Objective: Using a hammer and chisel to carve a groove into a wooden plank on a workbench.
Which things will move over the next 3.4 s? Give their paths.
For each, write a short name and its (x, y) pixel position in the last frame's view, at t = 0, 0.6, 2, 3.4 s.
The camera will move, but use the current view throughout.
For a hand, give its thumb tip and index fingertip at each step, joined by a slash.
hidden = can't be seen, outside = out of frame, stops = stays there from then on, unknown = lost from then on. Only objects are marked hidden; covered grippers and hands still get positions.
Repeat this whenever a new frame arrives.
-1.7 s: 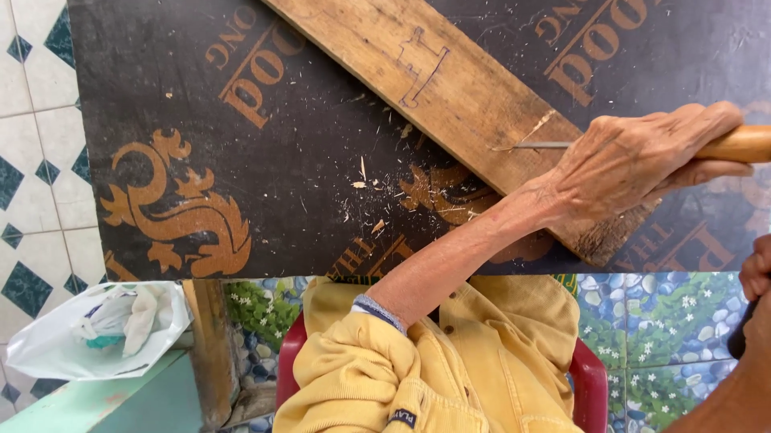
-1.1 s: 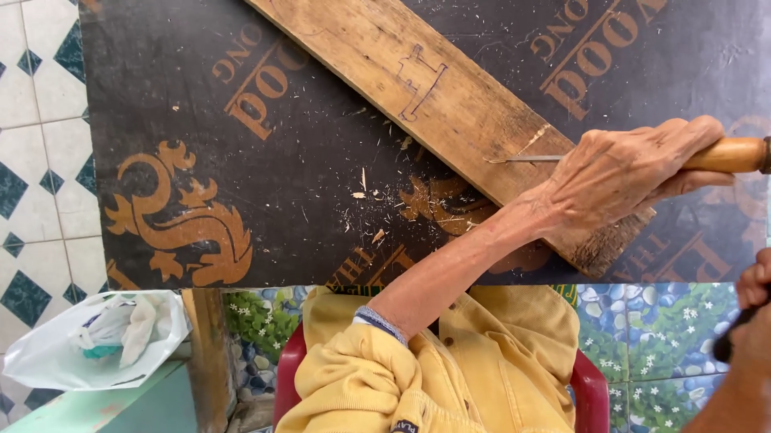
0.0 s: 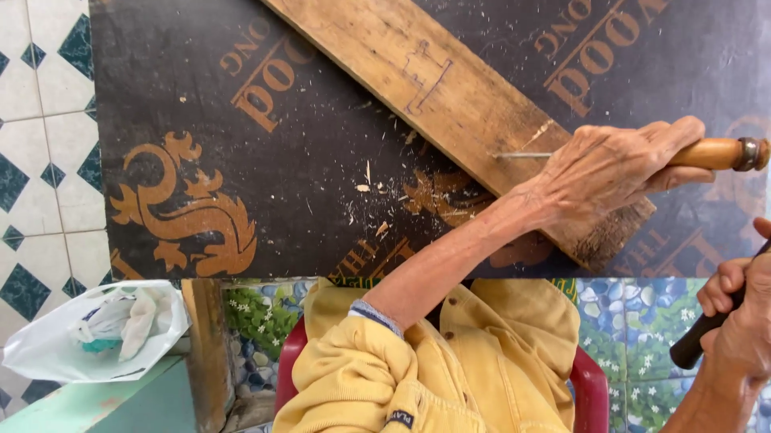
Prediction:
wooden-handled chisel: (634, 154) (655, 173) (637, 158) (670, 148)
claw hammer with black grip: (744, 286) (752, 281) (756, 270) (729, 287)
left hand: (704, 181)/(672, 147) (719, 196)/(695, 173) (705, 184)/(675, 152) (745, 176)/(726, 143)
right hand: (762, 248)/(755, 222) (751, 283)/(741, 254) (767, 243)/(770, 215) (724, 293)/(711, 269)

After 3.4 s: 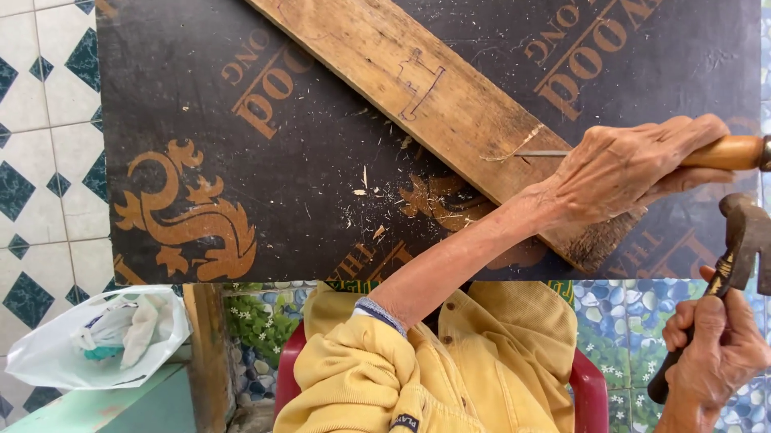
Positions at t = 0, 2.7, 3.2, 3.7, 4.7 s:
wooden-handled chisel: (651, 153) (645, 126) (639, 135) (636, 153) (629, 173)
claw hammer with black grip: (718, 289) hidden hidden (742, 342) (742, 265)
left hand: (722, 179)/(704, 147) (718, 141)/(692, 110) (713, 149)/(682, 119) (704, 179)/(679, 147) (690, 199)/(665, 170)

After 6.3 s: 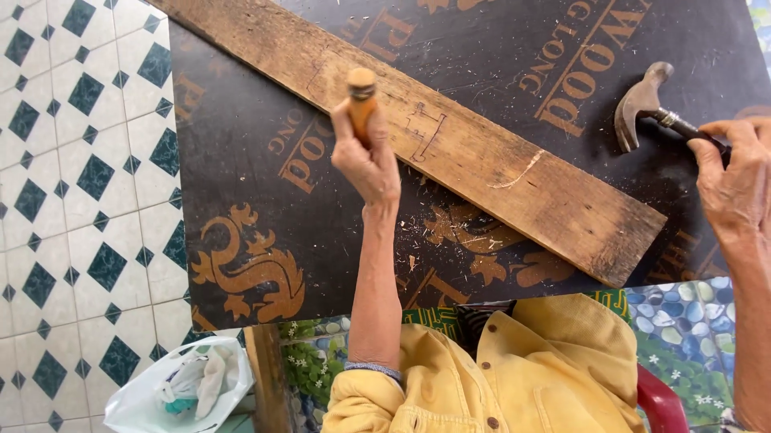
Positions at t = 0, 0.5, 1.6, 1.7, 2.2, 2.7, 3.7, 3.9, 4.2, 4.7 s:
wooden-handled chisel: (363, 126) (370, 131) (309, 141) (304, 139) (350, 119) (325, 165) (385, 189) stops
left hand: (377, 115)/(367, 106) (383, 120)/(371, 108) (311, 141)/(310, 118) (306, 139)/(311, 118) (359, 109)/(352, 102) (336, 168)/(333, 146) (404, 191)/(386, 166) stops
right hand: (688, 141)/(704, 128) (483, 227)/(502, 137) (530, 225)/(538, 140) (531, 227)/(545, 138) (685, 246)/(706, 212) (659, 289)/(678, 256) (668, 285)/(683, 257) stops

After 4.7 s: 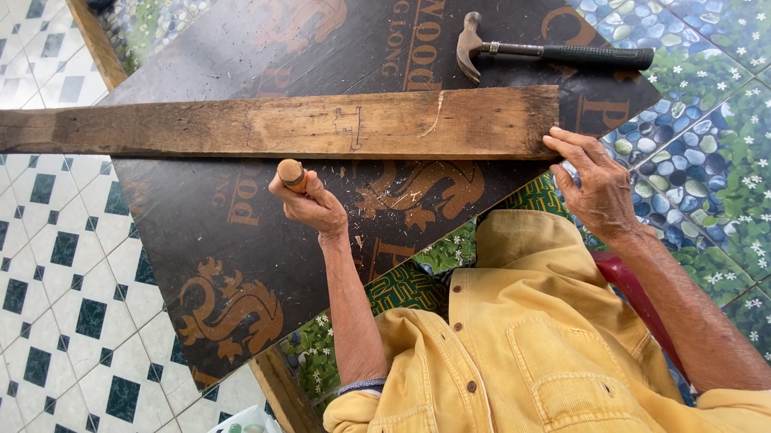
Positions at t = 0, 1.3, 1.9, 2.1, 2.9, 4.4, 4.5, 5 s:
wooden-handled chisel: (300, 189) (298, 190) (299, 192) (297, 191) (295, 192) (312, 196) (311, 191) (318, 181)
long wooden plank: (270, 127) (270, 127) (270, 127) (270, 127) (270, 127) (270, 127) (271, 135) (301, 145)
left hand: (312, 181)/(296, 172) (309, 182)/(293, 174) (310, 184)/(293, 175) (309, 184)/(292, 175) (307, 184)/(295, 178) (328, 184)/(311, 173) (333, 173)/(315, 166) (336, 157)/(320, 154)
right hand: (557, 165)/(546, 139) (555, 164)/(546, 140) (555, 164)/(546, 139) (556, 165)/(547, 139) (552, 163)/(543, 139) (531, 159)/(538, 95) (533, 172)/(536, 100) (529, 200)/(536, 132)

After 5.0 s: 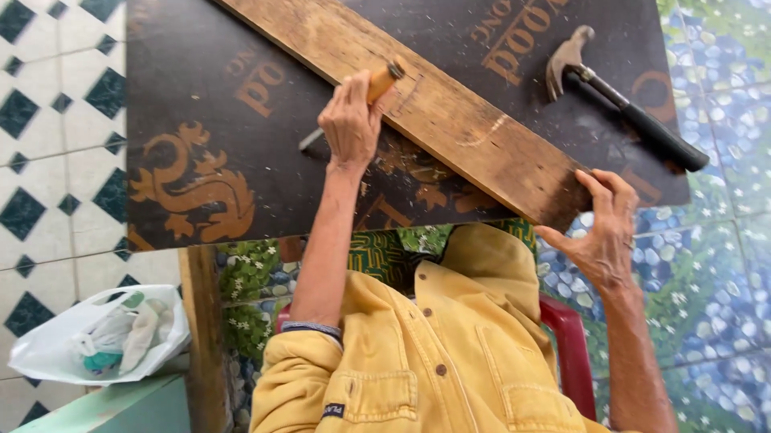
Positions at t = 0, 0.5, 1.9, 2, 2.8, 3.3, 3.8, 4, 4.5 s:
long wooden plank: (355, 55) (370, 75) (386, 89) (386, 89) (394, 92) (402, 79) stops
left hand: (386, 90)/(370, 77) (395, 80)/(367, 68) (385, 79)/(353, 54) (384, 79)/(353, 54) (384, 79)/(354, 59) (386, 77)/(362, 72) (386, 78)/(362, 72) (384, 78)/(362, 72) (384, 78)/(352, 57)
right hand: (536, 228)/(579, 172) (529, 230)/(569, 187) (523, 236)/(560, 196) (524, 236)/(560, 195) (522, 241)/(552, 193) (490, 173)/(500, 120) (473, 189)/(468, 140) (530, 151)/(538, 114) (562, 219)/(577, 190)

